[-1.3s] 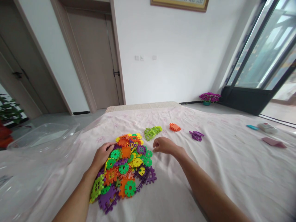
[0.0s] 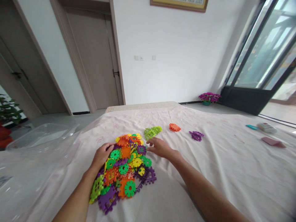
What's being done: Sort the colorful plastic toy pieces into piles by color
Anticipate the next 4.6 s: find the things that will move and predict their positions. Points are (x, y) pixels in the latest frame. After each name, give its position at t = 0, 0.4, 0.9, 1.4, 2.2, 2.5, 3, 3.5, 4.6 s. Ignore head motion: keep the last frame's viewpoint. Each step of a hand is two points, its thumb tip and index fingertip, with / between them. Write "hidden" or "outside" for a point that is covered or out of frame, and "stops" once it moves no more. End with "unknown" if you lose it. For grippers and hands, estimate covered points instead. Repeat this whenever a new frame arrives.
small purple toy piece: (142, 150) (142, 151) (173, 128) (179, 129) (192, 131) hidden hidden hidden hidden
green gear piece: hidden hidden (142, 148) (142, 148) (142, 149) (150, 141) (157, 143) (165, 145) (165, 145)
right hand: (148, 150)/(147, 145) (146, 152)/(146, 146) (176, 128)/(176, 128) (186, 129)/(186, 128) (143, 151)/(143, 151) (152, 139)/(149, 139) (158, 138)/(154, 139) (143, 152)/(144, 149) (146, 163)/(150, 159)

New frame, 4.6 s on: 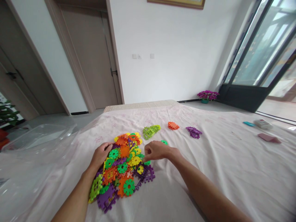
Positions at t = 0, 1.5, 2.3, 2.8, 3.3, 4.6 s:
dark purple square piece: (141, 170) hidden (193, 131) hidden hidden hidden
yellow gear piece: (136, 160) (136, 160) (134, 159) (145, 144) (157, 148) (157, 148)
green gear piece: (147, 162) (147, 162) (147, 162) (147, 162) (147, 162) (170, 138)

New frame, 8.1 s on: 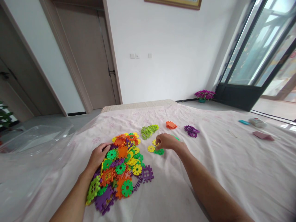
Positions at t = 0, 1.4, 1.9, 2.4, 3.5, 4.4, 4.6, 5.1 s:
left hand: (110, 146)/(112, 144) (110, 146)/(112, 144) (110, 146)/(112, 144) (110, 146)/(112, 144) (110, 146)/(111, 144) (105, 152)/(109, 149) stops
right hand: (157, 149)/(157, 144) (155, 150)/(154, 143) (148, 170)/(146, 162) (150, 173)/(146, 164) unknown

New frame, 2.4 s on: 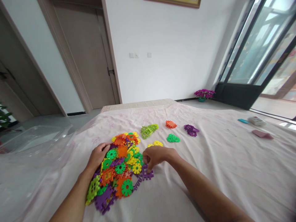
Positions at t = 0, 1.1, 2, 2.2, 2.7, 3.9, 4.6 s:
yellow gear piece: (137, 168) (137, 168) (137, 168) (137, 168) (137, 168) (137, 170) (155, 143)
left hand: (110, 145)/(112, 144) (110, 145)/(111, 143) (105, 151)/(109, 148) (105, 150)/(108, 149) stops

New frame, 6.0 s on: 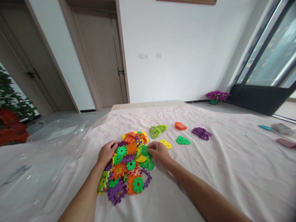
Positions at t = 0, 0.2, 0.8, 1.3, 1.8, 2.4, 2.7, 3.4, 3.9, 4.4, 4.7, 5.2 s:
green gear piece: (144, 150) (150, 144) (175, 138) (174, 138) (174, 138) (174, 138) (174, 138) (174, 138) (174, 138) (174, 138) hidden hidden
green gear piece: hidden hidden hidden hidden (150, 154) (169, 143) stops
green gear piece: (150, 165) (150, 165) (150, 165) (150, 165) (150, 165) (150, 165) (150, 165) (150, 165) (150, 165) (154, 151) (175, 137) hidden
heap of mixed-color toy pieces: (128, 165) (128, 165) (128, 165) (128, 165) (128, 165) (128, 165) (128, 164) (122, 153) (122, 153) (125, 149) stops
left hand: (117, 144)/(120, 143) (118, 145)/(120, 143) (118, 145)/(120, 143) (118, 145)/(120, 143) (118, 145)/(120, 143) (123, 142)/(124, 136) (155, 183)/(154, 163) (146, 157)/(147, 149) (124, 173)/(122, 153) (128, 155)/(127, 140) (127, 147)/(128, 136) (111, 142)/(112, 140)
right hand: (149, 150)/(148, 149) (155, 144)/(153, 143) (178, 135)/(176, 132) (150, 160)/(146, 155) (148, 155)/(148, 155) (174, 136)/(175, 141) (159, 145)/(157, 141) (155, 147)/(154, 147) (149, 158)/(150, 159) (152, 152)/(153, 150) (172, 134)/(172, 133) (154, 137)/(151, 128)

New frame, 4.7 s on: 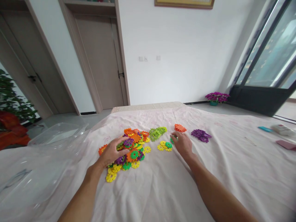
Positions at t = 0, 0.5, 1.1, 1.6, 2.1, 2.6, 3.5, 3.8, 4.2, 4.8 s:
green gear piece: (168, 146) (168, 146) (168, 146) (168, 146) (168, 146) (168, 146) (168, 146) (169, 144) (178, 133) hidden
pile of lime green pieces: (157, 133) (158, 131) (159, 126) stops
pile of purple pieces: (201, 136) (201, 136) (201, 136) (201, 136) (199, 133) (199, 128) (200, 130) stops
pile of green gear pieces: (180, 141) (180, 141) (180, 141) (180, 141) (180, 141) (180, 141) (184, 135) stops
left hand: (127, 149)/(127, 139) (111, 145)/(112, 143) stops
right hand: (172, 136)/(171, 135) (154, 140)/(150, 131) (161, 129)/(160, 121) (179, 131)/(177, 129) (193, 135)/(195, 128) (193, 128)/(195, 124) (175, 133)/(175, 133) (168, 145)/(168, 142) (174, 134)/(175, 132) (157, 142)/(156, 140)

